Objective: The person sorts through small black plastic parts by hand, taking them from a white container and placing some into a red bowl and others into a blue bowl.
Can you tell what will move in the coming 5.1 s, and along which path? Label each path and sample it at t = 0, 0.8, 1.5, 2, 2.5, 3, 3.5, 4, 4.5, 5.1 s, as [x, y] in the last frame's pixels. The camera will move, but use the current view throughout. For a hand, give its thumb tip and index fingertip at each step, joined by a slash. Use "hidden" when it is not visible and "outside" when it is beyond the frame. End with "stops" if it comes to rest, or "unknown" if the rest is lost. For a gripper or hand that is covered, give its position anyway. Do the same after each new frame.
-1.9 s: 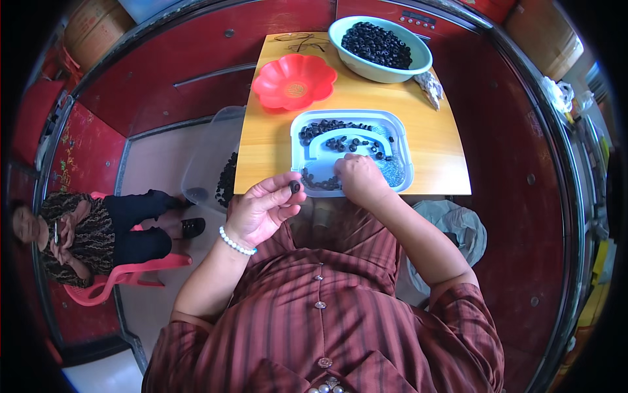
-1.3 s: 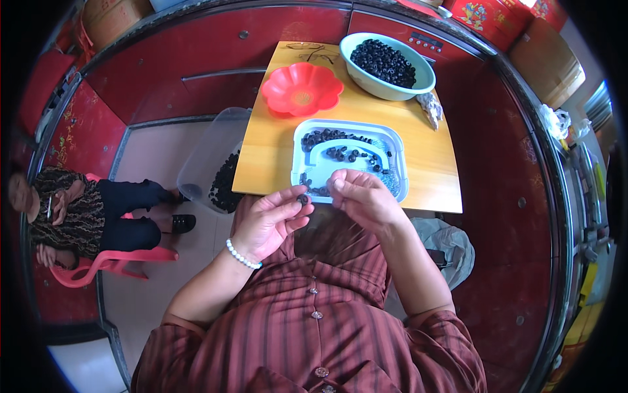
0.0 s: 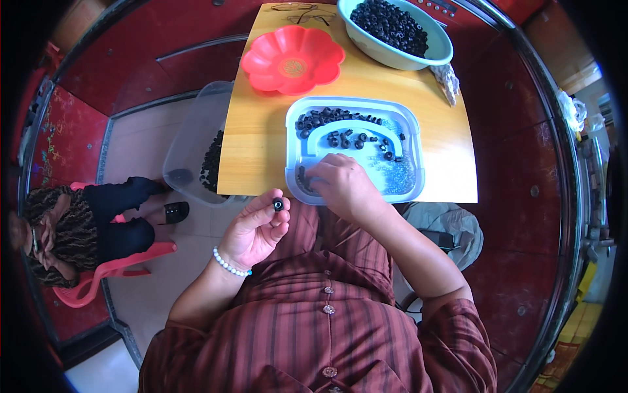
round black plastic cord-lock shell: [278, 204] [296, 223] [323, 228] [325, 234] [323, 237] [325, 251] [331, 277] [319, 261] [320, 266] [323, 266]
small black plastic plunger: hidden [329, 211] [345, 233] [340, 238] [337, 239] [340, 254] [343, 277] hidden hidden hidden
left hand: [269, 206]/[279, 188] [283, 227]/[296, 200] [308, 233]/[324, 207] [313, 240]/[325, 214] [320, 245]/[330, 220] [328, 260]/[332, 237] [328, 287]/[340, 265] [322, 270]/[331, 242] [322, 268]/[331, 251] [328, 265]/[339, 249]
right hand: [321, 176]/[318, 171] [343, 205]/[333, 199] [362, 228]/[352, 221] [357, 235]/[354, 231] [352, 236]/[345, 230] [354, 246]/[322, 238] [355, 265]/[329, 266] [336, 255]/[313, 251] [334, 263]/[310, 261] [341, 256]/[321, 265]

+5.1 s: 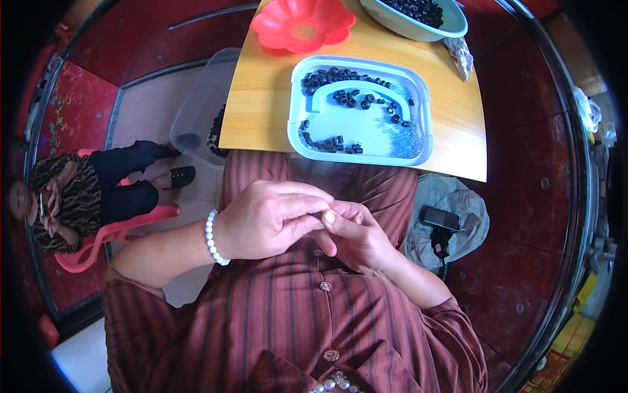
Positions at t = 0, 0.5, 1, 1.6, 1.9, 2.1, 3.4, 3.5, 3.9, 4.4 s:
round black plastic cord-lock shell: [316, 222] [319, 223] [312, 247] [312, 233] [312, 234] [310, 241] [305, 244] [305, 245] [304, 254] [302, 258]
small black plastic plunger: hidden [328, 223] [321, 246] [322, 234] [322, 240] [321, 243] [315, 247] [314, 250] [314, 256] hidden
left hand: [321, 222]/[334, 204] [317, 229]/[328, 207] [317, 250]/[328, 226] [319, 243]/[323, 221] [318, 238]/[324, 221] [323, 246]/[330, 224] [311, 254]/[316, 232] [312, 257]/[317, 230] [314, 264]/[320, 241] [311, 273]/[324, 231]
right hand: [335, 213]/[314, 221] [344, 215]/[320, 220] [335, 241]/[306, 241] [337, 228]/[301, 233] [334, 237]/[307, 230] [330, 239]/[306, 234] [323, 248]/[311, 242] [321, 251]/[305, 244] [324, 257]/[302, 249] [321, 259]/[297, 250]

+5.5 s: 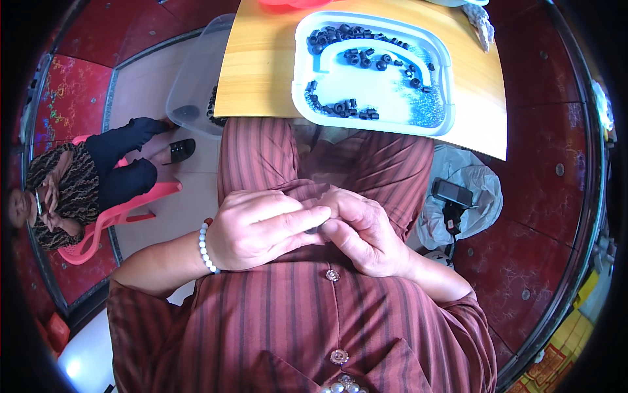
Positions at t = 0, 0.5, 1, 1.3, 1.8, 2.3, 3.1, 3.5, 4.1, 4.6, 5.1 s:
round black plastic cord-lock shell: [312, 230] [308, 218] [306, 219] [307, 218] [310, 223] [316, 222] [314, 81] [304, 74] [314, 69] [323, 65] [309, 76]
small black plastic plunger: hidden [328, 217] [328, 220] [326, 220] [328, 223] [336, 222] [368, 180] [359, 170] [356, 159] [359, 159] [362, 168]
left hand: [317, 240]/[324, 210] [317, 235]/[324, 199] [318, 241]/[323, 200] [317, 238]/[323, 197] [322, 244]/[325, 204] [329, 246]/[335, 208] [321, 90]/[328, 74] [314, 76]/[322, 69] [336, 63]/[337, 55] [343, 74]/[342, 74] [331, 79]/[342, 71]
right hand: [330, 218]/[333, 225] [342, 216]/[334, 223] [339, 221]/[332, 226] [335, 220]/[331, 224] [333, 226]/[332, 227] [349, 223]/[338, 224] [375, 182]/[365, 190] [363, 177]/[355, 184] [362, 168]/[354, 176] [361, 169]/[356, 174] [366, 177]/[358, 183]

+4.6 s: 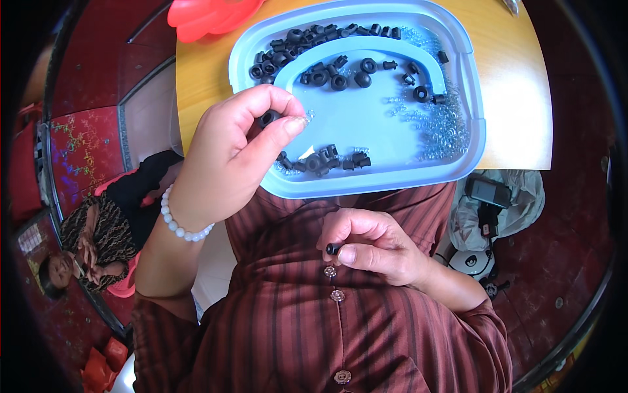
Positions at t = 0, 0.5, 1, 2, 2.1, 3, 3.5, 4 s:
round black plastic cord-lock shell: [268, 119] [251, 146] [234, 173] [268, 219] [270, 222] [291, 247] [272, 230] [268, 221]
small black plastic plunger: [333, 250] [335, 263] [368, 235] [334, 124] [334, 124] [334, 124] [334, 124] [322, 156]
tiny metal spring: hidden hidden hidden [311, 183] [302, 202] [291, 253] [274, 230] [270, 221]
left hand: [299, 122]/[300, 119] [291, 126]/[302, 111] [226, 167]/[251, 125] [250, 222]/[260, 198] [252, 226]/[262, 201] [277, 252]/[281, 227] [256, 232]/[264, 206] [251, 226]/[260, 194]
right hand: [341, 252]/[338, 255] [346, 265]/[339, 266] [373, 242]/[373, 226] [326, 185]/[322, 175] [316, 201]/[308, 188] [308, 259]/[296, 240] [353, 177]/[349, 162] [341, 159]/[342, 142]

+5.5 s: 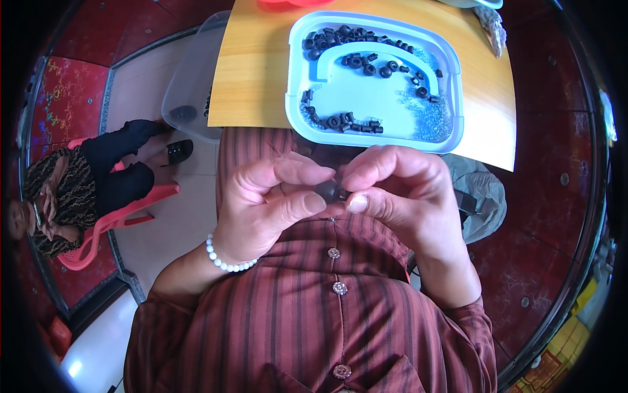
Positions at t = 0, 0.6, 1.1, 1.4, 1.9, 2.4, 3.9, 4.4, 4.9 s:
round black plastic cord-lock shell: [328, 192] [333, 226] [326, 233] [323, 226] [318, 225] [324, 235] [331, 260] [325, 247] [324, 243]
small black plastic plunger: [342, 196] [348, 217] [344, 235] [340, 227] [339, 224] [344, 236] [348, 262] [344, 248] [343, 243]
left hand: [316, 200]/[325, 173] [339, 245]/[350, 201] [336, 255]/[350, 206] [329, 251]/[343, 199] [332, 243]/[340, 189] [338, 252]/[347, 202] [344, 284]/[349, 239] [339, 270]/[343, 224] [339, 260]/[342, 213]
right hand: [357, 200]/[353, 178] [367, 208]/[343, 192] [359, 232]/[325, 212] [358, 228]/[325, 211] [351, 225]/[344, 206] [354, 234]/[332, 213] [360, 263]/[335, 249] [350, 252]/[336, 230] [350, 250]/[345, 237]

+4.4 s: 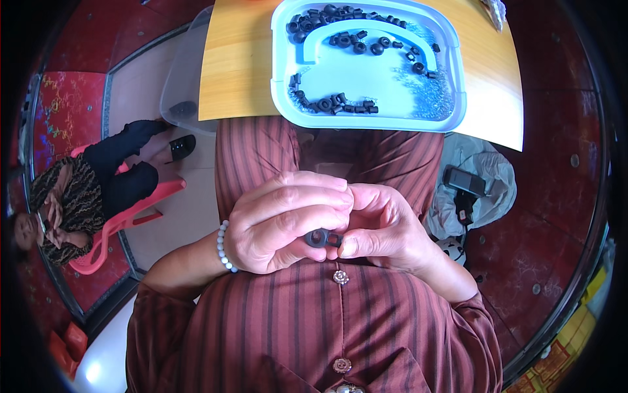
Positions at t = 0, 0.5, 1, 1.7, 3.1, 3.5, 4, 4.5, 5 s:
round black plastic cord-lock shell: [317, 238] [317, 235] [319, 244] [326, 262] [344, 242] [352, 244] [303, 124] outside outside
small black plastic plunger: [335, 240] [335, 234] [336, 242] [340, 264] [361, 243] [345, 197] [317, 125] outside outside
left hand: [331, 262]/[336, 213] [334, 251]/[335, 201] [335, 257]/[343, 208] [339, 275]/[341, 236] [352, 253]/[355, 217] [363, 255]/[362, 219] [309, 126]/[313, 99] outside [336, 47]/[345, 33]
right hand: [344, 243]/[329, 220] [345, 240]/[340, 227] [347, 241]/[335, 220] [354, 263]/[331, 244] [379, 238]/[339, 225] [376, 239]/[339, 219] [360, 208]/[344, 186] [388, 168]/[389, 158] [406, 108]/[406, 101]

